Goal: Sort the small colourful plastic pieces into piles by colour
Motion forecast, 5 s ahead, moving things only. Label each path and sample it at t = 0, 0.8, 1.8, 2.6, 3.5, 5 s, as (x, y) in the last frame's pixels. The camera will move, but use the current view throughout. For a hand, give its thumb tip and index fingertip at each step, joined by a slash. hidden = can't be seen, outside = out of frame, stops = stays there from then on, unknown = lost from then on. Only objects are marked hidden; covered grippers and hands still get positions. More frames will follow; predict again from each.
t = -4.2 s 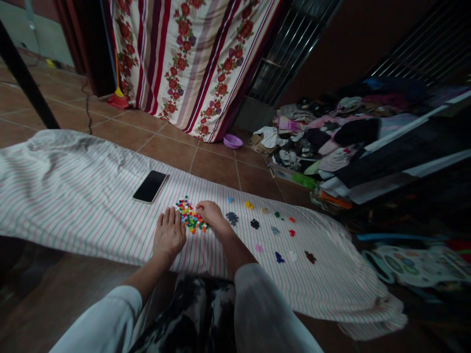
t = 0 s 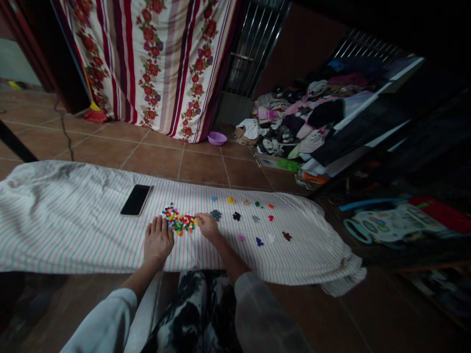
small brown plastic piece: hidden (192, 218) (212, 215) (278, 233) (285, 238) hidden
right hand: (198, 220)/(193, 217) (195, 220)/(192, 219) (214, 220)/(211, 216) (282, 236)/(278, 232) (289, 243)/(286, 242) (205, 222)/(198, 216)

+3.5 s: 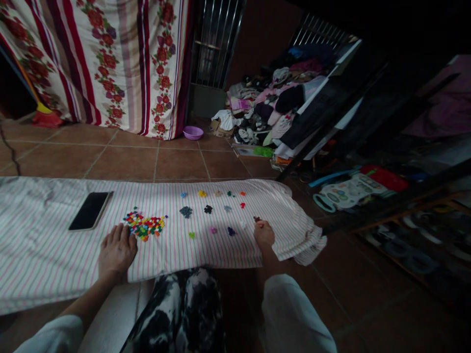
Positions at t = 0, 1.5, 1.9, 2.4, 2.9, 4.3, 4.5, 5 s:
small dark blue plastic piece: (166, 217) (166, 217) (167, 216) (166, 217) (174, 216) (229, 229) (230, 231) hidden
right hand: (259, 225)/(257, 225) (173, 220)/(166, 215) (169, 221)/(165, 215) (169, 221)/(165, 219) (175, 219)/(171, 215) (231, 232)/(230, 224) (229, 234)/(234, 225) (228, 231)/(227, 226)

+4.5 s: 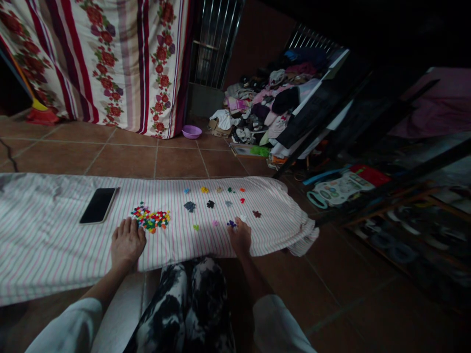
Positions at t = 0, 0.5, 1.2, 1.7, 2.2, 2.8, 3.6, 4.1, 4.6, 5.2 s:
small pink plastic piece: hidden hidden hidden hidden hidden hidden (149, 204) (152, 202) (165, 204) (181, 207)
left hand: (141, 229)/(135, 220) (140, 229)/(135, 220) (140, 228)/(134, 219) (140, 228)/(132, 217) (144, 228)/(142, 215) stops
right hand: (231, 226)/(235, 219) (230, 224)/(228, 220) (221, 220)/(221, 214) (170, 224)/(166, 215) (164, 226)/(158, 217) (162, 212)/(156, 210) (149, 204)/(146, 207) (153, 203)/(151, 204) unknown

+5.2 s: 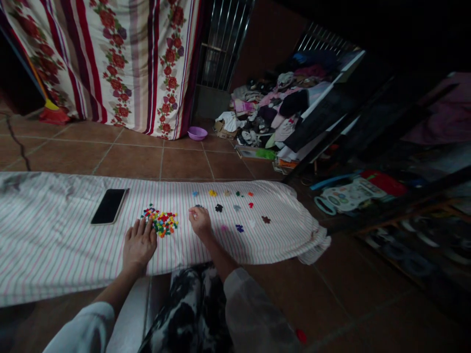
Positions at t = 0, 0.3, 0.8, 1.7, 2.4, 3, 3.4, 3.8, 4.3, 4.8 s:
small pink plastic piece: (190, 211) (211, 214) (224, 225) hidden hidden hidden hidden hidden hidden hidden
small grey plastic piece: hidden hidden hidden hidden hidden hidden (153, 207) (155, 206) (162, 201) (172, 201)
right hand: (192, 214)/(188, 212) (213, 215)/(209, 214) (227, 224)/(223, 223) (223, 227)/(219, 221) (167, 218)/(160, 217) (155, 207)/(151, 208) (155, 208)/(151, 207) (156, 208)/(152, 205) (165, 207)/(159, 202) (176, 205)/(171, 202)

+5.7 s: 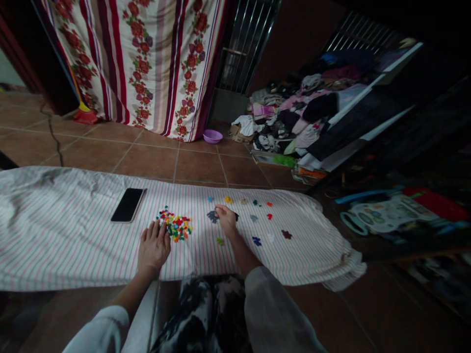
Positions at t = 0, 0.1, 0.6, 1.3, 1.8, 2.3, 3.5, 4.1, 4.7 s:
small grey plastic piece: hidden hidden hidden hidden hidden hidden hidden (167, 207) (189, 215)
right hand: (217, 207)/(214, 207) (218, 207)/(215, 207) (217, 209)/(213, 210) (220, 214)/(215, 210) (224, 215)/(218, 209) (216, 213)/(209, 209) (168, 210)/(165, 211) (169, 208)/(167, 208) (191, 216)/(189, 215)

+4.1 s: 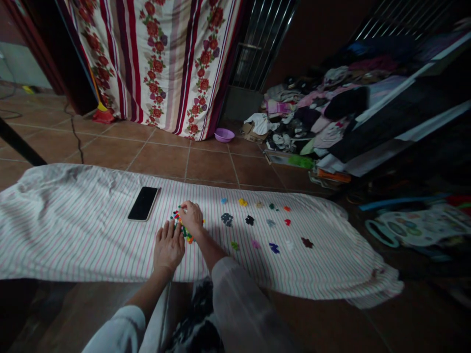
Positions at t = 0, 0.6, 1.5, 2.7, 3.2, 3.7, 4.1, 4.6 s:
small grey plastic piece: (180, 208) (203, 217) (239, 230) (237, 230) (236, 229) (237, 228) (233, 221) (231, 218)
pile of mixed colourful plastic pieces: (185, 225) (185, 225) (185, 225) (194, 230) stops
right hand: (182, 209)/(181, 208) (205, 219)/(203, 217) (241, 230)/(240, 230) (240, 231)/(238, 231) (238, 230)/(236, 230) (239, 230)/(237, 228) (235, 224)/(232, 221) (234, 222)/(230, 219)

